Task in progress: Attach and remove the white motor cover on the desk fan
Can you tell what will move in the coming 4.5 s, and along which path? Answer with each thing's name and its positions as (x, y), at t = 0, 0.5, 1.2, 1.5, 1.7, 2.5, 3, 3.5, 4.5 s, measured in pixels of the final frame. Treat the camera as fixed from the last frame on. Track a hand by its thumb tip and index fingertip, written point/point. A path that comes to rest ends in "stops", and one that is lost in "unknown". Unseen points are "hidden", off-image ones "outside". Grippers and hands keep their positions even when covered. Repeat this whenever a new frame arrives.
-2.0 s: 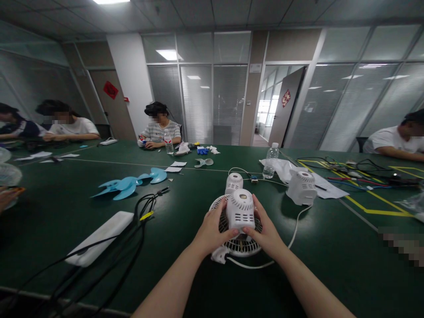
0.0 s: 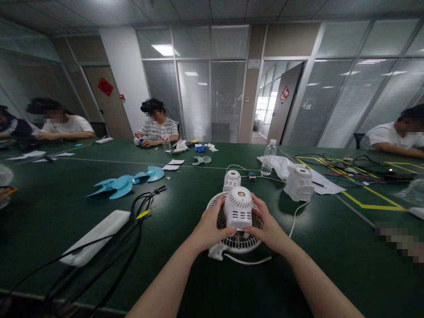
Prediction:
left hand: (233, 230)/(223, 195) (234, 231)/(228, 197) (234, 230)/(227, 197) (234, 229)/(228, 197) (234, 229)/(227, 197) (235, 229)/(227, 198) (235, 230)/(227, 195) (231, 223)/(225, 194) (204, 199)/(203, 193)

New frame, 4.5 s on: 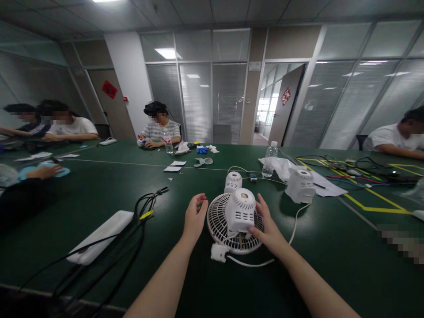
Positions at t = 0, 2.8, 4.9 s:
white desk fan with grille and motor: (237, 230) (348, 240) (289, 235)
white vented motor cover: (240, 210) (370, 206) (303, 174)
left hand: (206, 200)/(205, 195) (216, 220)/(217, 210) (218, 218)/(218, 208)
right hand: (249, 226)/(260, 194) (363, 202)/(383, 184) (297, 248)/(300, 222)

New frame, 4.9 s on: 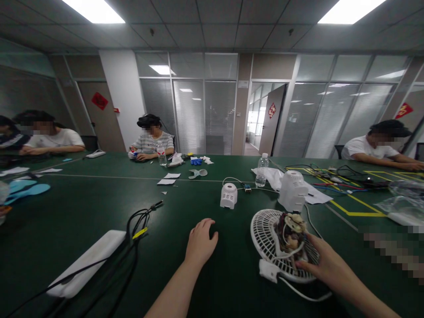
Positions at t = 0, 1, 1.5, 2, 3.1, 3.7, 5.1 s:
white desk fan with grille and motor: (285, 245) (230, 234) (231, 232) (231, 231) (234, 240) stops
white vented motor cover: (229, 196) (229, 196) (227, 194) (253, 192) (234, 218) stops
left hand: (216, 232)/(216, 221) (231, 250)/(223, 210) (231, 246)/(223, 209) (232, 243)/(221, 210) (231, 239)/(222, 209) (226, 235)/(222, 210) (225, 241)/(223, 215)
right hand: (292, 257)/(293, 231) (245, 207)/(240, 198) (228, 200)/(231, 184) (256, 200)/(266, 186) (239, 230)/(245, 201) (240, 232)/(244, 203) (242, 239)/(244, 204)

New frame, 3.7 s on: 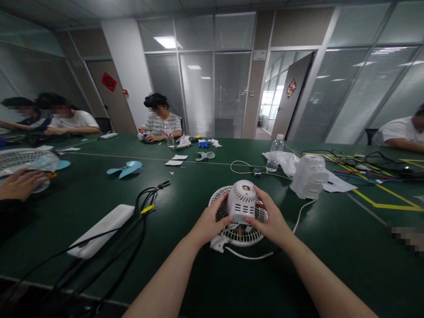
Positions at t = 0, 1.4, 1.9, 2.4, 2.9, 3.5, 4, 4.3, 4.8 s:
left hand: (231, 218)/(229, 193) (231, 224)/(229, 198) (231, 223)/(231, 199) (233, 226)/(232, 199) (232, 224)/(233, 201) (229, 218)/(230, 191) (230, 219)/(231, 194) (231, 222)/(231, 195) (238, 218)/(230, 189)
right hand: (247, 216)/(254, 186) (249, 223)/(253, 187) (250, 222)/(254, 186) (248, 222)/(254, 187) (248, 222)/(254, 186) (256, 222)/(257, 185) stops

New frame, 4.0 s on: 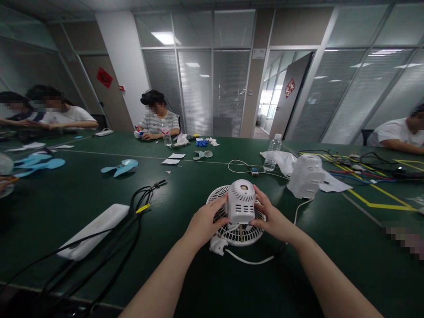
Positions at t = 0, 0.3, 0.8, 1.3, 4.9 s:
left hand: (226, 219)/(228, 194) (227, 222)/(228, 195) (235, 218)/(227, 188) (236, 220)/(227, 188) (203, 200)/(200, 192)

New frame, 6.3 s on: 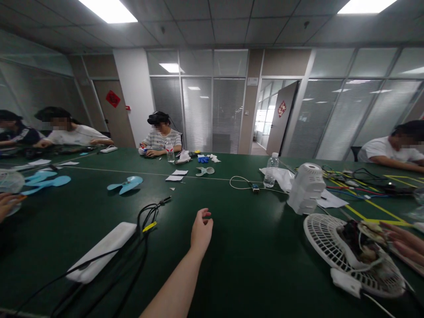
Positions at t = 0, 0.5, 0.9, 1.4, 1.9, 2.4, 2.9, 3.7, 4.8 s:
white desk fan with grille and motor: (353, 253) (307, 250) (242, 246) (240, 247) (241, 246) (241, 244) (240, 245) (238, 241) (240, 252)
white vented motor cover: (309, 187) (309, 187) (309, 187) (308, 186) (253, 183) (235, 179) stops
white vented motor cover: (310, 178) (310, 178) (310, 178) (310, 177) (254, 174) (236, 170) (233, 170) (234, 167) (240, 226)
stack of white motor covers: (304, 201) (304, 201) (304, 201) (303, 199) (251, 197) (235, 194) stops
left hand: (210, 218)/(208, 209) (214, 220)/(212, 212) (222, 221)/(220, 211) (222, 221)/(220, 212) (221, 221)/(221, 211) (221, 221)/(221, 211) (220, 221)/(221, 210) (218, 218)/(219, 210) (228, 228)/(224, 207)

